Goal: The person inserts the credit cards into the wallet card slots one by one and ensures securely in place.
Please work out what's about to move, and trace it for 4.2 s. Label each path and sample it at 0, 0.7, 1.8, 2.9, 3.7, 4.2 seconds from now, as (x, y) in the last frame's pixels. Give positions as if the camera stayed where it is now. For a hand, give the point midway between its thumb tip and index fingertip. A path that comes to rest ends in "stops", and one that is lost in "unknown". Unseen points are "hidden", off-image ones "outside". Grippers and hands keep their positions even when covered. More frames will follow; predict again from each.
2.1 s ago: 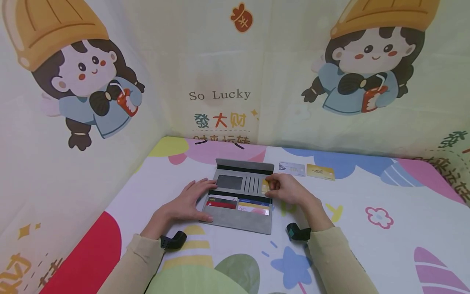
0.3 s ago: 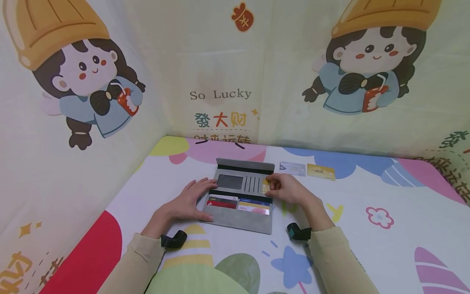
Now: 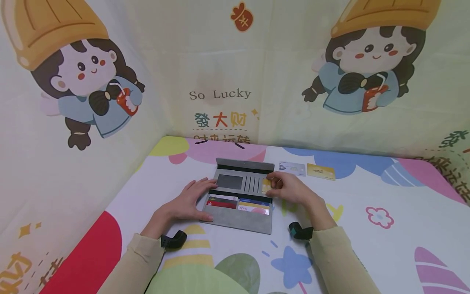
right hand: (266, 188) (270, 183) (288, 174) (299, 174) (318, 171) (328, 169)

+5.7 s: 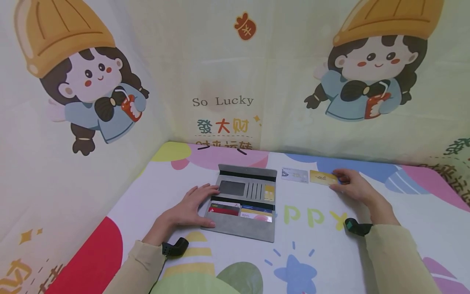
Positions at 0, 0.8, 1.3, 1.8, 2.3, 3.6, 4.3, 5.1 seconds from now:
gold credit card: (324, 178) (324, 179) (325, 178) (325, 177) (324, 177) (317, 178) (307, 174) (300, 176)
right hand: (333, 180) (332, 182) (333, 181) (333, 180) (332, 179) (326, 179) (315, 175) (308, 178)

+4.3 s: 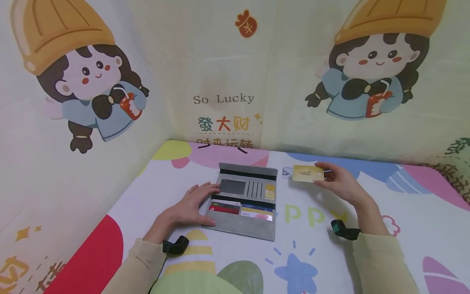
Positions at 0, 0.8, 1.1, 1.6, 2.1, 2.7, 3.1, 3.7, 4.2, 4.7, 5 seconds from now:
gold credit card: (308, 173) (301, 175) (298, 176) (292, 179) (284, 182) (277, 186) (277, 187) stops
right hand: (316, 174) (308, 177) (305, 177) (298, 180) (290, 184) (284, 187) (283, 188) stops

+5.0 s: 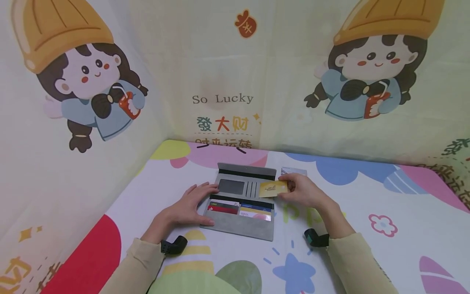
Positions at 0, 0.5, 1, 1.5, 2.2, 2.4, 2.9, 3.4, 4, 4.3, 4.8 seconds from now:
right hand: (279, 190) (279, 192) (277, 192) (279, 193) (282, 194) (280, 194) (275, 195) (270, 194) stops

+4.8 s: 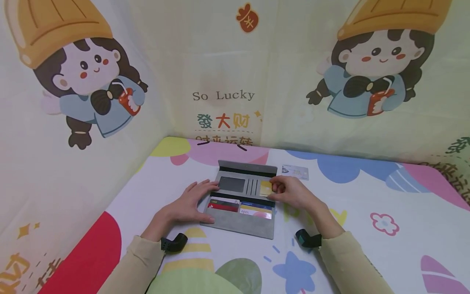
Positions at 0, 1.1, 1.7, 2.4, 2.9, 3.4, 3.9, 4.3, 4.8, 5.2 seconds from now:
right hand: (269, 192) (264, 191) (262, 191) (262, 191) (263, 190) (268, 186) (274, 180) (280, 176) (287, 173) (291, 172)

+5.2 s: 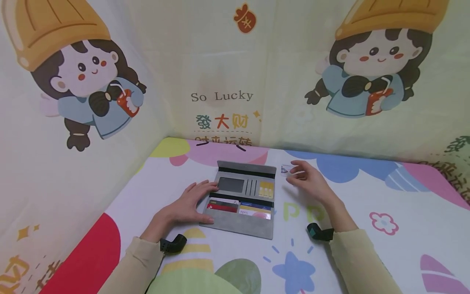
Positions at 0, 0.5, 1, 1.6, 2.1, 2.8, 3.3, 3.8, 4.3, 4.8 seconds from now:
right hand: (290, 172) (297, 170) (303, 169) (307, 170) (305, 174) stops

